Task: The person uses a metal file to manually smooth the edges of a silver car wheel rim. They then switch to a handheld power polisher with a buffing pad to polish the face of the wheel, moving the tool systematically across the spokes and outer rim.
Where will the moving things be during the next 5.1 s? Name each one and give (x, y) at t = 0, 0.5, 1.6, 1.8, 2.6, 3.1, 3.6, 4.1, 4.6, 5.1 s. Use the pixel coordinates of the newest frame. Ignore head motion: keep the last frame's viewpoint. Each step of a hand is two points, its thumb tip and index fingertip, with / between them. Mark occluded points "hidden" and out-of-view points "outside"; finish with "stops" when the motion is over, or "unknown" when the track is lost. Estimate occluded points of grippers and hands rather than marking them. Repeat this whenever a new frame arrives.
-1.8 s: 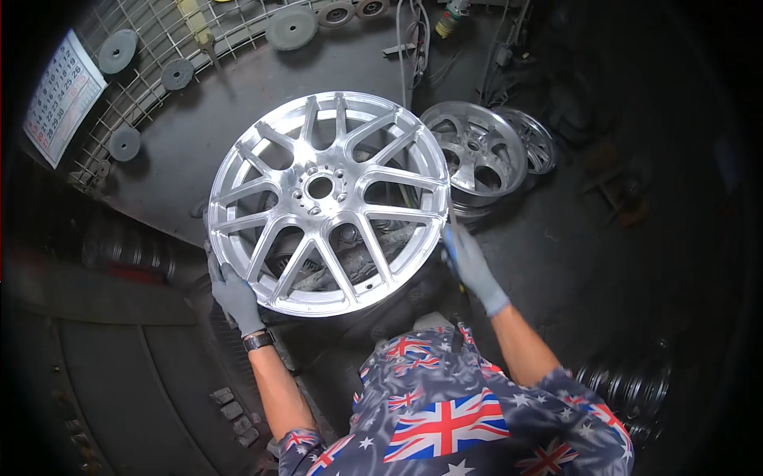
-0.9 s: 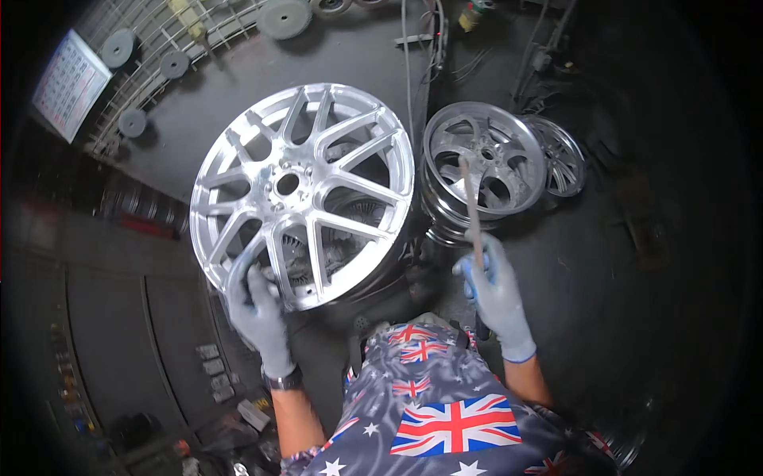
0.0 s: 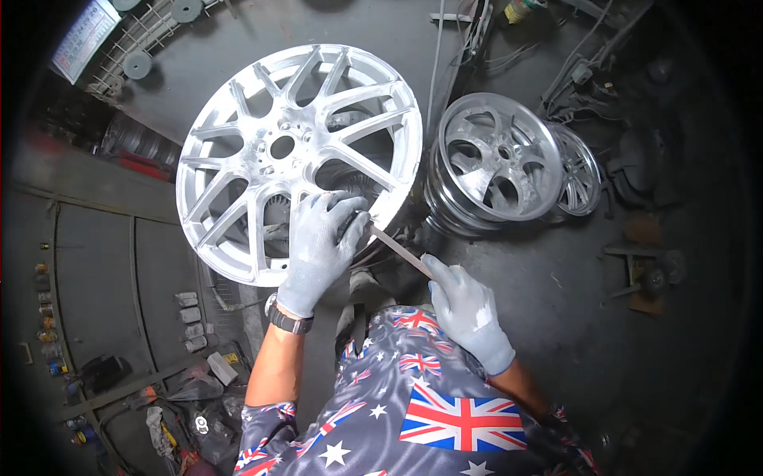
metal file with yellow-black handle: (405, 255) (405, 258) (405, 251) (391, 220) (512, 168) (503, 186) (502, 151) stops
green angle grinder with taped body: (521, 8) (521, 8) (521, 8) (521, 8) (521, 8) (521, 8) (521, 8) (521, 8) (528, 6) outside
left hand: (364, 219)/(362, 206) (365, 207)/(358, 200) (360, 223)/(355, 192) (338, 188)/(335, 163) (398, 198)/(416, 158) (422, 140)/(432, 115) (398, 151)/(378, 109) (409, 142)/(379, 118) (412, 135)/(385, 114) (417, 129)/(386, 108)
right hand: (438, 288)/(432, 259) (450, 312)/(447, 282) (442, 299)/(439, 274) (425, 269)/(421, 242) (494, 222)/(500, 214) (493, 211)/(500, 212) (497, 174)/(505, 170) (500, 152)/(513, 143) (510, 13)/(525, 11) outside

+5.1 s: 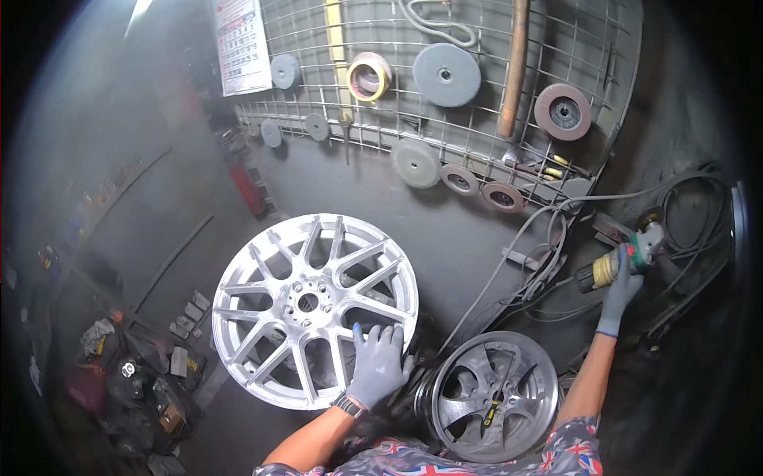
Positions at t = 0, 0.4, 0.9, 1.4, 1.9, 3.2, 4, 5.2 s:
green angle grinder with taped body: (620, 262) (502, 408) (231, 398) (173, 369) (151, 363) (180, 395) (176, 384) (191, 399)
worn gray abrasive disc with yellowish back: (651, 223) (567, 327) (195, 339) (160, 342) (153, 353) (202, 406) (204, 369) (203, 371)
left hand: (409, 358)/(397, 328) (458, 434)/(455, 375) (311, 450)/(323, 408) (244, 394)/(264, 341) (231, 402)/(222, 318) (239, 426)/(246, 380) (217, 396)/(240, 351) (209, 395)/(243, 384)
right hand: (622, 251)/(625, 248) (572, 366)/(555, 326) (306, 422)/(326, 396) (255, 432)/(285, 395) (259, 408)/(295, 384) (265, 407)/(281, 387) (226, 379)/(230, 346) (221, 387)/(224, 369)

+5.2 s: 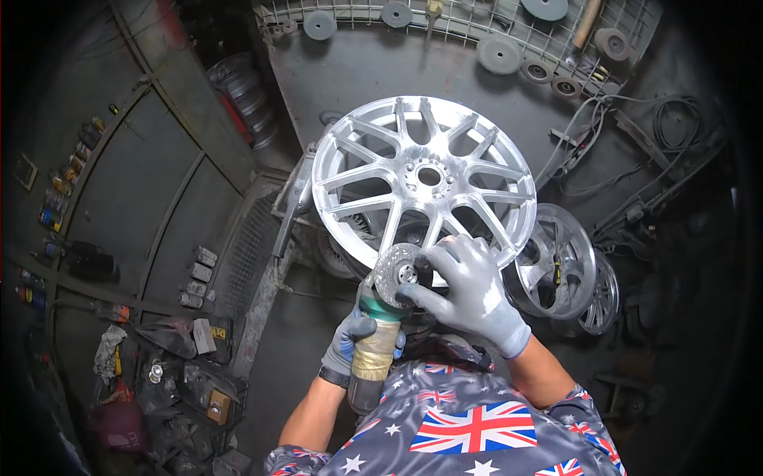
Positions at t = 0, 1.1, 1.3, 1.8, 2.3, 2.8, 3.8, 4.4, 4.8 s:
green angle grinder with taped body: (378, 333) (374, 333) (374, 334) (384, 318) (421, 295) (399, 294) (408, 294) (448, 290) (405, 312)
worn gray abrasive disc with yellowish back: (402, 275) (397, 270) (395, 269) (385, 255) (553, 37) outside stops
pink flap sanding disc: (566, 87) (566, 87) (566, 87) (566, 87) (566, 87) (566, 88) (564, 90) (500, 144) (415, 239)
left hand: (371, 324)/(393, 292) (359, 317)/(391, 302) (356, 317)/(391, 300) (358, 309)/(397, 291) (397, 296)/(421, 260) (380, 307)/(397, 266) (386, 297)/(405, 264) (426, 285)/(449, 261) (384, 294)/(416, 273)
right hand: (419, 290)/(420, 261) (406, 295)/(396, 265) (399, 287)/(397, 260) (455, 226)/(441, 240) (539, 57)/(527, 58) (539, 2)/(538, 14) (568, 93)/(576, 91) (521, 142)/(517, 152) (440, 225)/(442, 239)

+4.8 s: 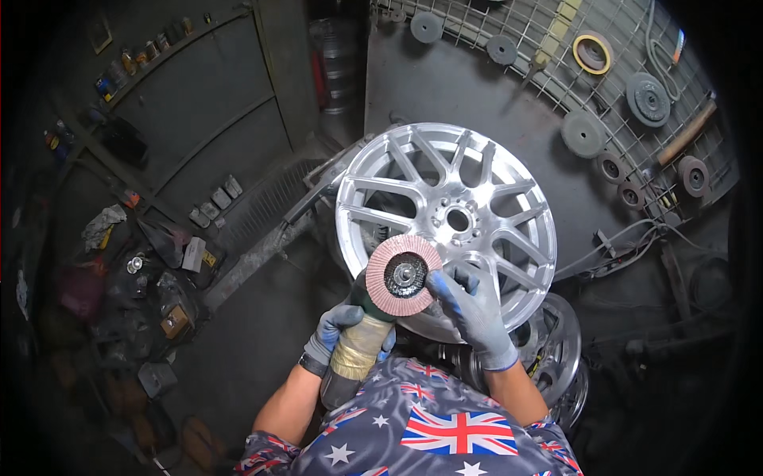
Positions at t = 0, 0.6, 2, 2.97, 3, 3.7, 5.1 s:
green angle grinder with taped body: (364, 333) (328, 333) (318, 341) (311, 338) (311, 337) (308, 333) (311, 316)
pink flap sanding disc: (404, 275) (383, 291) (365, 297) (362, 297) (364, 296) (359, 290) (374, 295)
small metal lock nut: hidden hidden (355, 295) (358, 296) (358, 295) (352, 286) (384, 291)
left hand: (352, 309)/(395, 303) (324, 306)/(365, 326) (319, 311)/(354, 337) (313, 310)/(359, 316) (313, 309)/(359, 316) (310, 304)/(350, 321) (313, 313)/(359, 269)
right hand: (434, 275)/(430, 287) (402, 297)/(402, 311) (372, 312)/(367, 298) (367, 309)/(371, 286) (364, 310)/(370, 288) (364, 305)/(370, 293) (357, 341)/(351, 272)

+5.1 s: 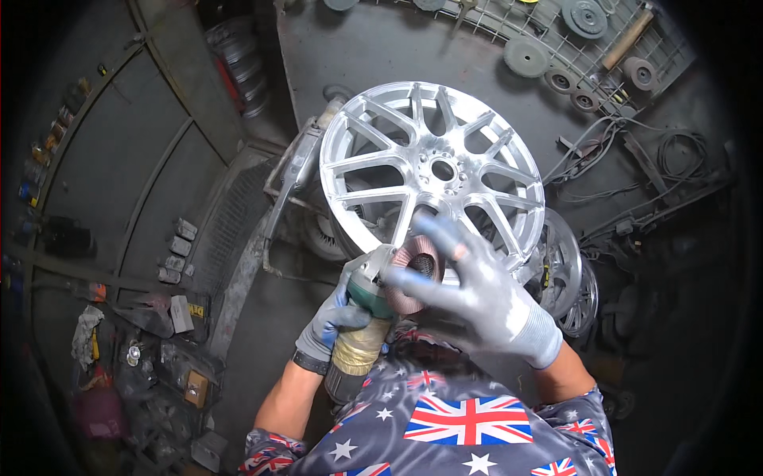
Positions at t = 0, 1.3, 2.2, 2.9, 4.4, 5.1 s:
silver multi-spoke wheel rim: (439, 176) (439, 176) (445, 175) (442, 172) (454, 150) (445, 165)
green angle grinder with taped body: (362, 324) (495, 191) (560, 193) (553, 256) (550, 249) (516, 280)
pink flap sanding disc: (414, 274) (539, 111) (557, 155) (557, 220) (583, 226) (545, 265)
left hand: (369, 320)/(383, 255) (522, 240)/(497, 117) (320, 153)/(309, 159) (397, 91)/(381, 98) (369, 81)/(357, 89) (374, 86)/(365, 91)
right hand: (426, 325)/(401, 263) (446, 264)/(503, 195) (558, 189)/(552, 188) (555, 253)/(545, 254) (541, 246)/(547, 241) (513, 277)/(513, 273)

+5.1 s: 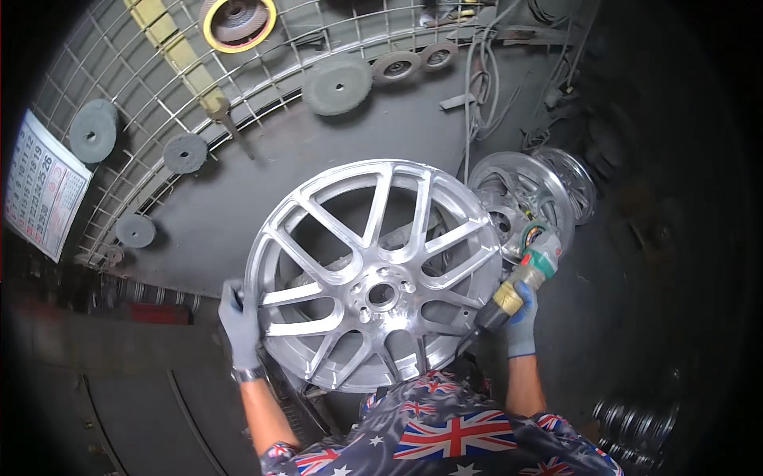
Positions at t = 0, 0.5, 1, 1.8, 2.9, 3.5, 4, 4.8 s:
silver multi-spoke wheel rim: (379, 283) (381, 283) (372, 281) (374, 299) (373, 277) (388, 276) (377, 278) (377, 278)
green angle grinder with taped body: (521, 280) (513, 299) (508, 197) (545, 315) (569, 372) (534, 346) (420, 272) (384, 235)
pink flap sanding disc: (534, 240) (528, 263) (503, 135) (560, 241) (583, 329) (544, 267) (386, 198) (350, 184)
left hand: (251, 283)/(251, 292) (260, 265)/(253, 272) (292, 345)/(279, 348) (509, 385)/(505, 339) (260, 278)/(234, 269) (275, 294)/(268, 305) (301, 310)/(296, 294) (382, 245)/(393, 231)
right hand: (518, 284)/(514, 273) (512, 301)/(507, 290) (502, 206)/(493, 186) (543, 334)/(541, 298) (582, 376)/(565, 359) (536, 370)/(534, 328) (419, 299)/(419, 264) (381, 273)/(402, 214)

